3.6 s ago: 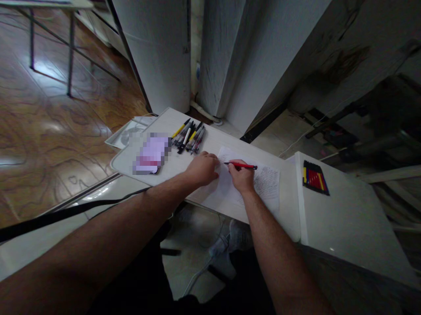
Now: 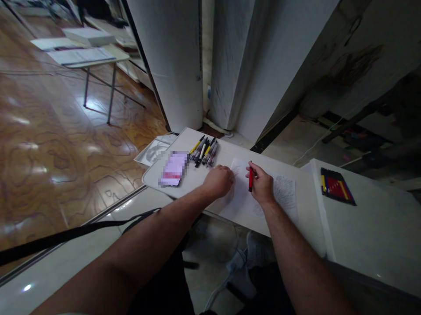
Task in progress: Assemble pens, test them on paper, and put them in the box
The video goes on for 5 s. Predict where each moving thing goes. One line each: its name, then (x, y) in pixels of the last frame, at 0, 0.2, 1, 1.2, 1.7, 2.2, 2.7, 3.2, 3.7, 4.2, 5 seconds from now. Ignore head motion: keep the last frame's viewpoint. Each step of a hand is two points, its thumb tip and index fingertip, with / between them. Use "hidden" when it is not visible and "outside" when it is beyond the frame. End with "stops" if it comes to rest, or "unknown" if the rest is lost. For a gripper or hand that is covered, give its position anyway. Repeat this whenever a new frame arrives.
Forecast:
red pen with black grip: (251, 178) (251, 175) (255, 169) (256, 168) (254, 169) (258, 161) (255, 162) (259, 164) (281, 167) (327, 186) (359, 184)
left hand: (232, 181)/(232, 179) (237, 175)/(238, 177) (243, 179)/(245, 178) (243, 180)/(245, 179) (244, 180)/(245, 180) (250, 178)/(244, 178) (251, 182)/(244, 179) (255, 183)/(249, 180) (269, 189)/(266, 187) (267, 193)/(266, 190) (268, 192)/(264, 190)
right hand: (250, 172)/(249, 163) (256, 168)/(253, 161) (260, 166)/(259, 165) (260, 165)/(259, 164) (256, 165)/(264, 166) (248, 172)/(255, 168) (246, 174)/(250, 171) (250, 178)/(252, 177) (274, 180)/(273, 180) (322, 197)/(319, 197) (356, 194)/(357, 193)

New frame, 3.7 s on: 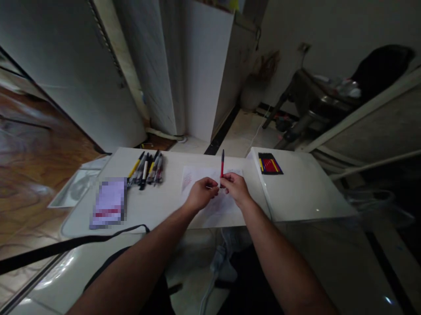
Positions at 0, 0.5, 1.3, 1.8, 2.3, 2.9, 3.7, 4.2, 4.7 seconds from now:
red pen with black grip: (222, 166) (260, 170) (281, 159) (278, 160) (278, 162) stops
left hand: (218, 188)/(216, 187) (220, 191)/(220, 189) (221, 190)/(218, 189) (221, 190)/(218, 189) (221, 190)/(218, 189) (221, 190)/(218, 189) (221, 191)/(219, 189) (209, 192)/(208, 186) (158, 174)/(154, 173)
right hand: (219, 179)/(220, 179) (259, 179)/(258, 179) (282, 167)/(283, 166) (281, 168)/(280, 167) (281, 169)/(280, 167) (281, 168)/(280, 167) (283, 165)/(282, 165) (223, 193)/(221, 186) (218, 197)/(219, 191)

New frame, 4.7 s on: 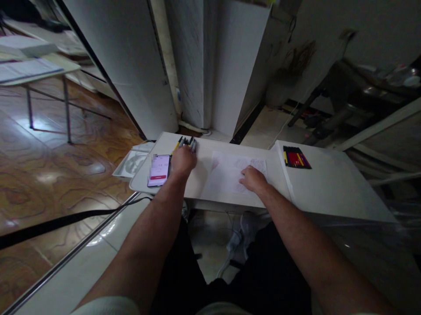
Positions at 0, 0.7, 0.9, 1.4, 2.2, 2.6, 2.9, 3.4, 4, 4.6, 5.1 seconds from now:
left hand: (192, 153)/(189, 153) (192, 157)/(188, 156) (194, 157)/(190, 157) (194, 155)/(190, 153) (196, 157)/(193, 157) (199, 159)/(196, 159) (195, 157)/(191, 155) (195, 158)/(193, 156) (198, 159)/(193, 159) (194, 159)/(193, 159) (192, 158)/(190, 161)

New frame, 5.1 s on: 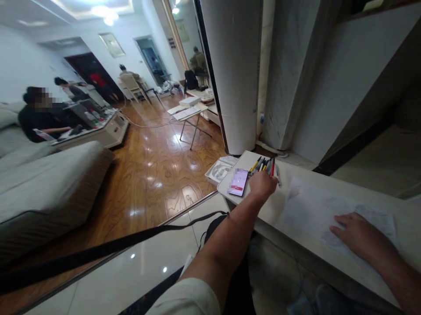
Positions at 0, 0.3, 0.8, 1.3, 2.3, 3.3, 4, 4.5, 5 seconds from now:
red pen with black clicker: (272, 169) (289, 172) (297, 181) (309, 185) (315, 200) stops
left hand: (273, 178)/(269, 179) (285, 186)/(282, 187) (292, 193)/(290, 194) (300, 195)/(299, 198) (311, 185)/(314, 186) (312, 183)/(309, 185) (311, 184)/(308, 186) (312, 184)/(304, 186) (313, 184)/(309, 185)
right hand: (332, 224)/(332, 222) (331, 225)/(334, 223) (331, 223)/(332, 219) (332, 210)/(333, 209) (312, 203)/(310, 209) (311, 208)/(310, 212) (314, 209)/(313, 214) stops

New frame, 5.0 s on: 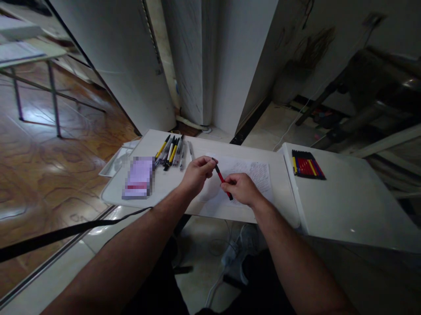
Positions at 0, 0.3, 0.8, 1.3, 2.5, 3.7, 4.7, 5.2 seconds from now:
red pen with black clicker: (222, 179) (223, 180) (222, 181) (222, 181) (223, 183) (225, 184) (225, 186) (226, 188)
black pen grip tip: hidden hidden hidden hidden hidden (218, 168) (214, 163) (206, 162)
left hand: (217, 162)/(215, 164) (217, 162)/(212, 165) (218, 163)/(210, 167) (217, 162)/(212, 164) (218, 163)/(210, 165) (214, 159)/(214, 160) (210, 156)/(211, 155) (205, 153)/(204, 156)
right hand: (222, 185)/(223, 190) (222, 186)/(223, 189) (222, 186)/(223, 189) (222, 186)/(223, 188) (221, 182)/(220, 185) (220, 181)/(216, 175) stops

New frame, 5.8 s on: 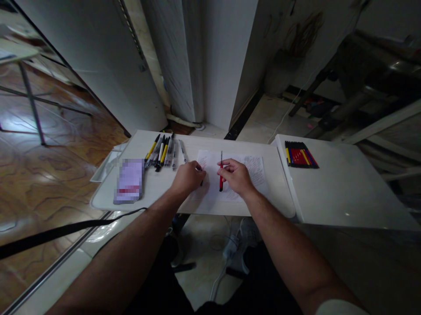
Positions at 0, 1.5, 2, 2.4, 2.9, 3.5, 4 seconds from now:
red pen with black clicker: (221, 179) (197, 170) (197, 173) (197, 175) (197, 178) (197, 178) hidden
thin pen ink refill: (222, 159) (234, 161) (224, 167) (222, 166) (202, 161) (204, 168) (215, 167)
left hand: (205, 173)/(202, 172) (198, 173)/(196, 174) (208, 169)/(205, 172) (217, 175)/(216, 177) (203, 169)/(200, 172) (202, 178)/(201, 178) (211, 178)/(211, 177)
right hand: (219, 171)/(217, 165) (233, 155)/(232, 158) (224, 159)/(226, 164) (224, 159)/(223, 163) (218, 177)/(220, 182) (213, 178)/(217, 183) (214, 171)/(213, 175)

